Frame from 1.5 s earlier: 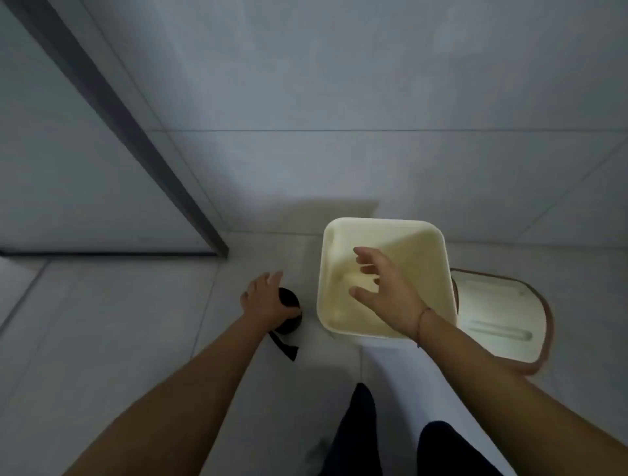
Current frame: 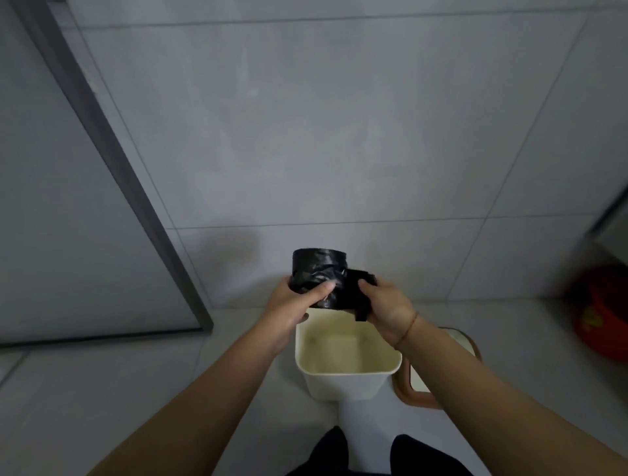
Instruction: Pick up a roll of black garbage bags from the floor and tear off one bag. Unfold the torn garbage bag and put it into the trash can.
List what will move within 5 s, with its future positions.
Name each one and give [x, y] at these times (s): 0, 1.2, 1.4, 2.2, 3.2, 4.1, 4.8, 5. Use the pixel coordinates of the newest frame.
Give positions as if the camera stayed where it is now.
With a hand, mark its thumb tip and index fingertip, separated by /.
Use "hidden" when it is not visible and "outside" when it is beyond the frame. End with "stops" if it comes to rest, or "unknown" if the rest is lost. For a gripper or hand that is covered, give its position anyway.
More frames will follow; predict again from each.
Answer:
roll of black garbage bags: [319, 275] [316, 303] [295, 308] [275, 313] [315, 315] [260, 322] [269, 362] [271, 363]
single black garbage bag: [361, 292] [363, 259] [371, 258] [410, 267] [363, 346] [392, 314] [348, 315] [344, 316]
left hand: [334, 282]/[324, 277] [306, 289]/[325, 292] [281, 286]/[310, 295] [257, 294]/[292, 299] [314, 295]/[337, 305] [269, 318]/[249, 305] [279, 377]/[261, 365] [282, 377]/[259, 365]
right hand: [358, 279]/[346, 277] [381, 252]/[367, 245] [406, 249]/[395, 242] [507, 237]/[502, 221] [344, 310]/[351, 310] [398, 276]/[403, 292] [347, 298]/[346, 308] [344, 300]/[340, 305]

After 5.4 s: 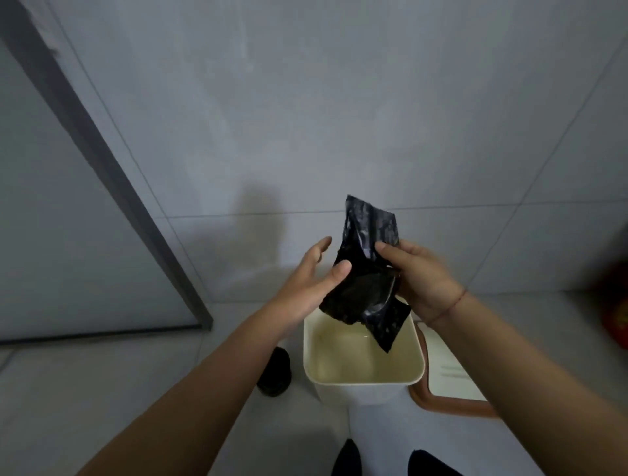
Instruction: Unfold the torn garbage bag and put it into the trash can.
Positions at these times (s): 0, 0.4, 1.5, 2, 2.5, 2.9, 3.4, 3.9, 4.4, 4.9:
single black garbage bag: [366, 272] [394, 285] [400, 257] [417, 266] [417, 305] [408, 303] [400, 276] [376, 266] [421, 280] [393, 303]
left hand: [353, 261]/[338, 238] [378, 273]/[387, 269] [396, 245]/[387, 231] [410, 257]/[406, 263] [413, 252]/[423, 277] [401, 222]/[409, 228] [386, 223]/[392, 234] [287, 228]/[301, 226] [427, 254]/[429, 267] [409, 245]/[412, 266]
right hand: [372, 245]/[361, 246] [411, 251]/[401, 259] [414, 243]/[412, 246] [420, 239]/[415, 233] [457, 192]/[443, 222] [414, 212]/[399, 235] [421, 226]/[415, 244] [486, 209]/[480, 208] [454, 182]/[443, 187] [474, 174]/[503, 201]

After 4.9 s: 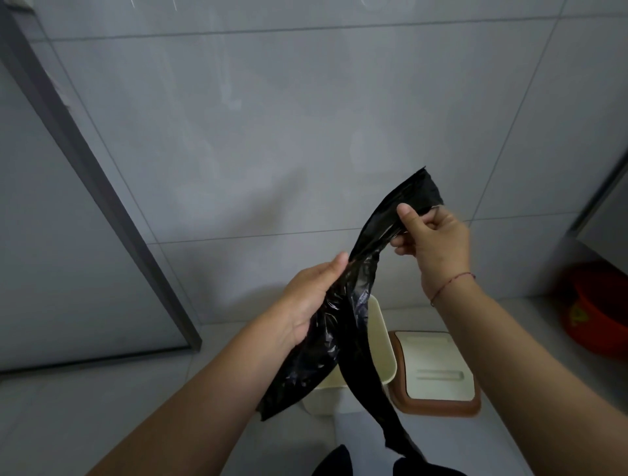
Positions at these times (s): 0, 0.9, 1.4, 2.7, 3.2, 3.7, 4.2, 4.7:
single black garbage bag: [348, 304] [335, 300] [338, 307] [339, 303] [359, 332] [336, 313] [326, 303] [334, 312]
left hand: [355, 258]/[364, 275] [342, 266]/[345, 273] [278, 291]/[297, 280] [283, 302]/[294, 302] [362, 320]/[366, 333] [317, 302]/[312, 301] [339, 315]/[339, 319] [272, 325]/[273, 322]
right hand: [401, 204]/[421, 222] [335, 274]/[332, 291] [388, 282]/[387, 285] [401, 300]/[397, 296] [361, 291]/[349, 289] [352, 328]/[357, 315] [361, 311]/[353, 310] [398, 288]/[386, 292]

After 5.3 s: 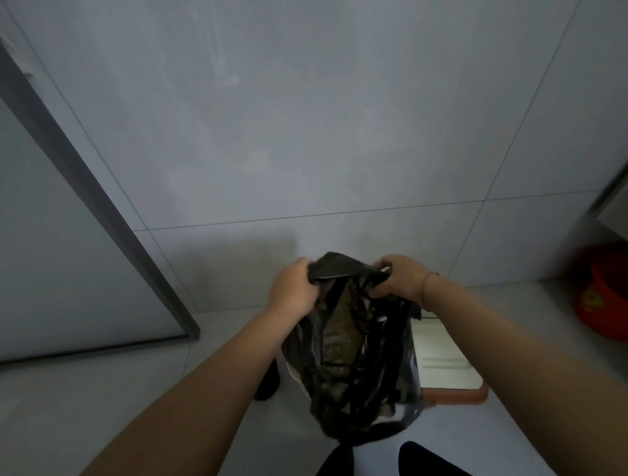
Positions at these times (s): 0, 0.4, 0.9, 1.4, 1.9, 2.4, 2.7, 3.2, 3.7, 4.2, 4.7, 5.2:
single black garbage bag: [353, 348] [345, 329] [330, 316] [329, 325] [337, 333] [343, 325] [343, 333] [345, 336] [346, 339] [341, 331] [342, 330] [343, 335]
left hand: [316, 278]/[312, 265] [280, 300]/[278, 305] [287, 240]/[291, 265] [292, 307]/[282, 283] [302, 295]/[278, 276] [292, 310]/[297, 317] [290, 329]/[288, 342] [295, 336]/[289, 284] [294, 385]/[329, 309] [293, 393]/[291, 364] [294, 385]/[295, 389] [285, 393]/[298, 372]
right hand: [369, 296]/[369, 279] [384, 294]/[407, 282] [339, 345]/[341, 334] [388, 318]/[388, 295] [387, 277]/[375, 278] [390, 296]/[386, 293] [400, 330]/[404, 336] [399, 337]/[408, 317] [389, 399]/[375, 339] [389, 375]/[386, 348] [400, 392]/[408, 372] [405, 382]/[401, 338]

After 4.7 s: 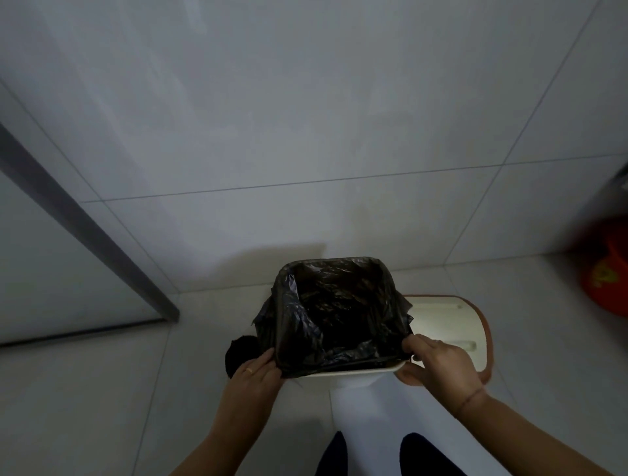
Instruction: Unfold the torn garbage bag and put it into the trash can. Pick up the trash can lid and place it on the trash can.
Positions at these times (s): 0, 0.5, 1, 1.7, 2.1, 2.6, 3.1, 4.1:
single black garbage bag: [336, 315] [336, 321] [330, 322] [317, 321] stops
cream trash can lid with brown rim: [446, 339] [446, 339] [446, 339] [440, 331] [456, 334] [422, 258] [341, 317] [341, 319]
left hand: [280, 381]/[282, 384] [271, 387]/[285, 363] [295, 333]/[288, 303] [431, 328]/[391, 321] [451, 343]/[409, 327] [396, 286]/[364, 237] [311, 339]/[289, 299] [284, 293]/[287, 303]
right hand: [401, 387]/[411, 365] [407, 374]/[403, 325] [340, 335]/[350, 338] [463, 320]/[487, 307] [487, 320]/[496, 321] [472, 240]/[477, 232] [373, 290]/[385, 279] [395, 277]/[387, 296]

